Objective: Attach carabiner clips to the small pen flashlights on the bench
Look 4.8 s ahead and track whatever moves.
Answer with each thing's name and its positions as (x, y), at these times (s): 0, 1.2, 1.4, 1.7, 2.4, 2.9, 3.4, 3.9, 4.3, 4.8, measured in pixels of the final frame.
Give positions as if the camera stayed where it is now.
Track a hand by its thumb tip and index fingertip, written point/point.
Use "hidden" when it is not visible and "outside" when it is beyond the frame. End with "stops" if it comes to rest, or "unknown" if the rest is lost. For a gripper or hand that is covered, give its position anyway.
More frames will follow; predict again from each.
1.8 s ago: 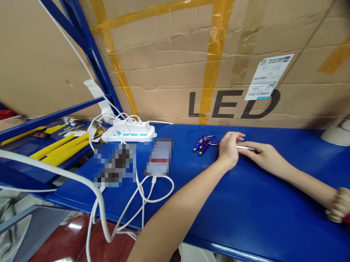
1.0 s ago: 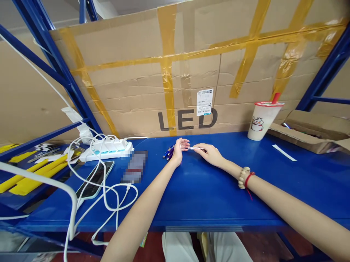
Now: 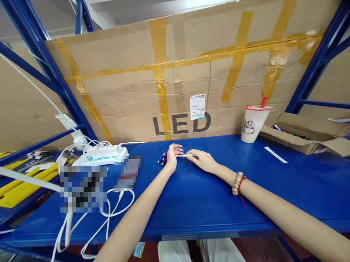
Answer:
silver pen flashlight: (189, 155) (191, 152) (190, 154) (203, 148) (210, 147) stops
blue pen flashlight: hidden hidden hidden hidden (185, 154) (194, 158) (193, 159) (190, 153) (191, 151) (194, 151)
left hand: (173, 144)/(182, 147) (181, 145)/(189, 149) (182, 147)/(188, 149) (177, 150)/(178, 146) (178, 156)/(177, 152) (167, 154)/(167, 153) (193, 159)/(188, 158) (184, 151)/(186, 151) (189, 148)/(190, 148) (188, 149)/(190, 147)
right hand: (187, 156)/(185, 157) (189, 151)/(191, 156) (191, 149)/(195, 157) (204, 148)/(203, 149) (190, 159)/(186, 155) (191, 160)/(186, 156) (195, 161)/(186, 158) (195, 156)/(189, 154) (190, 152)/(192, 163) (191, 153)/(188, 148)

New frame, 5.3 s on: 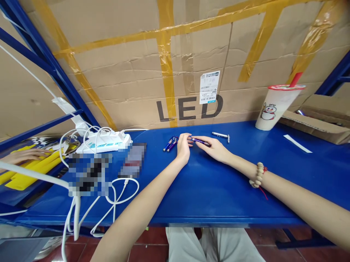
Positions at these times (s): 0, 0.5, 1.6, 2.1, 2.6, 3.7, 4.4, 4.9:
right hand: (197, 143)/(192, 138) (198, 141)/(194, 142) stops

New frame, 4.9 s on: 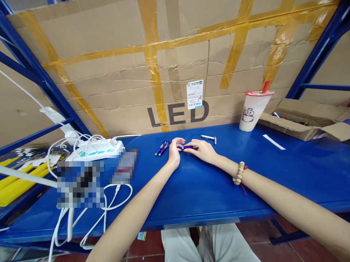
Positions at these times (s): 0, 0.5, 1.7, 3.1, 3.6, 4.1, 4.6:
blue pen flashlight: (190, 147) (190, 146) (190, 147) (203, 136) (206, 138) stops
blue pen flashlight: hidden hidden (164, 149) (164, 149) (164, 149) (164, 150) (177, 151)
left hand: (176, 139)/(184, 141) (176, 139)/(184, 141) (177, 140)/(184, 142) (183, 144)/(187, 144) (186, 150)/(189, 151) (183, 148)/(175, 144) (184, 149)/(185, 145)
right hand: (184, 150)/(183, 148) (185, 147)/(184, 148) (188, 146)/(186, 146) (203, 143)/(198, 145) (201, 145)/(195, 147) stops

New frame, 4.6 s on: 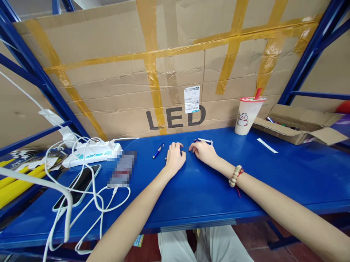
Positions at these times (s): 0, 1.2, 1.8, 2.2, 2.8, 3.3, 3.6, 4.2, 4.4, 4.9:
blue pen flashlight: (174, 154) (185, 147) (186, 148) (185, 147) (184, 148) (184, 149) (186, 149) (187, 147) (189, 145) (188, 149)
left hand: (181, 152)/(183, 148) (182, 148)/(183, 145) (183, 147)/(185, 141) (181, 148)/(183, 142) (179, 141)/(180, 154) (179, 142)/(180, 154) (180, 142)/(180, 155) (174, 142)/(178, 148) (173, 143)/(178, 147) (171, 142)/(177, 146)
right hand: (198, 150)/(190, 151) (190, 152)/(184, 147) (185, 152)/(180, 146) (184, 152)/(182, 149) (185, 144)/(188, 152) (185, 144)/(190, 152) (183, 148)/(184, 152) (183, 148)/(182, 146) (185, 145)/(184, 145) (183, 149)/(183, 149)

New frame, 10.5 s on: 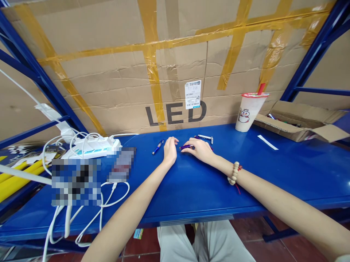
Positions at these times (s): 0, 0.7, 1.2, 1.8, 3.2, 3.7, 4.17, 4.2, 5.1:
blue pen flashlight: (188, 147) (187, 147) (187, 148) (187, 147) (198, 139) (208, 144) stops
blue pen flashlight: (157, 148) (157, 148) (157, 148) (157, 148) (158, 145) (183, 146) (181, 148) (181, 147) (185, 143)
left hand: (171, 138)/(177, 143) (171, 138)/(177, 143) (172, 138)/(177, 143) (171, 138)/(178, 143) (161, 147)/(159, 142) (182, 149)/(184, 145) (183, 148)/(177, 147) (182, 148)/(177, 147) (177, 140)/(178, 139)
right hand: (181, 150)/(183, 148) (181, 150)/(182, 148) (181, 152)/(182, 149) (181, 150)/(182, 148) (201, 142)/(195, 143) (185, 149)/(183, 143) (187, 147)/(186, 146) (187, 146)/(186, 146) (184, 145)/(183, 144)

